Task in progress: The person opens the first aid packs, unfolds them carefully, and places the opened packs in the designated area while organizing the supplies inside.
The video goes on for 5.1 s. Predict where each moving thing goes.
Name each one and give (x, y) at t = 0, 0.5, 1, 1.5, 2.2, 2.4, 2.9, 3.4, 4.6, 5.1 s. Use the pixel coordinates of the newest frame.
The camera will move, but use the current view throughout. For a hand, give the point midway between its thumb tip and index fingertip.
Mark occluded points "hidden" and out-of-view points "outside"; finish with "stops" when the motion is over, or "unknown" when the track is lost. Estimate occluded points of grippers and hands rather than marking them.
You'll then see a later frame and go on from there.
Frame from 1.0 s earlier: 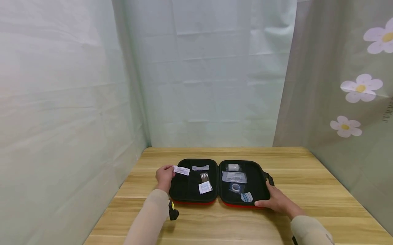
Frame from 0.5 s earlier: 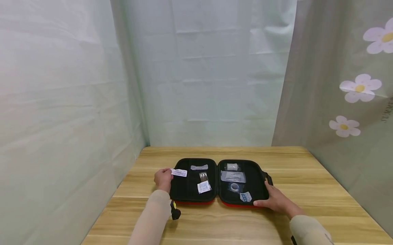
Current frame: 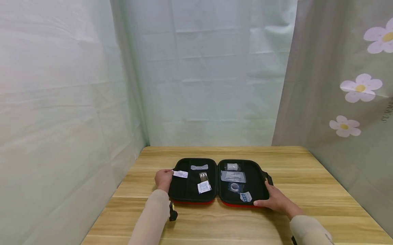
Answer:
white wrapped adhesive bandage: (180, 174) (182, 173) (186, 174) (194, 174) (199, 172) stops
square white wipe packet: (204, 187) (204, 187) (204, 187) (204, 187) (204, 187) (204, 187) (204, 187) (204, 187) (202, 186) (194, 176)
left hand: (164, 172) (167, 171) (171, 172) (178, 174) (178, 169) (179, 168) (190, 174) (193, 183) (192, 184) (185, 175)

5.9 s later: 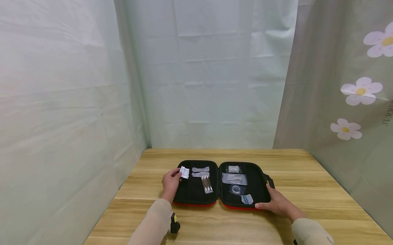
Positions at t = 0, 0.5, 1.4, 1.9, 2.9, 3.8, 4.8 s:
square white wipe packet: (184, 172) (184, 174) (184, 179) (190, 181) (193, 181) (195, 180) hidden
left hand: (174, 172) (174, 174) (175, 179) (179, 181) (182, 177) (182, 171) (197, 172)

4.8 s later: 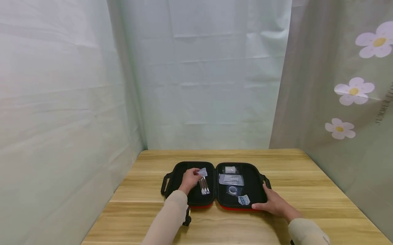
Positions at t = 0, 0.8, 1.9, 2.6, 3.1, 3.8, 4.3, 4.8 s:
clear packet of cotton swabs: (204, 186) (205, 187) (201, 189) (196, 189) (176, 181) (173, 188) stops
left hand: (194, 174) (195, 177) (190, 179) (181, 181) (160, 178) (157, 184) (159, 186) (158, 188)

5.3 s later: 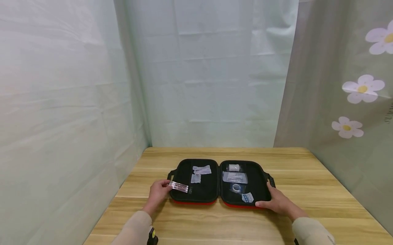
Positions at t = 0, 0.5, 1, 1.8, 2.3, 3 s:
clear packet of cotton swabs: (180, 187) (185, 188) (191, 190) (198, 192) (199, 189) (201, 192)
left hand: (164, 186) (170, 186) (175, 189) (176, 187) stops

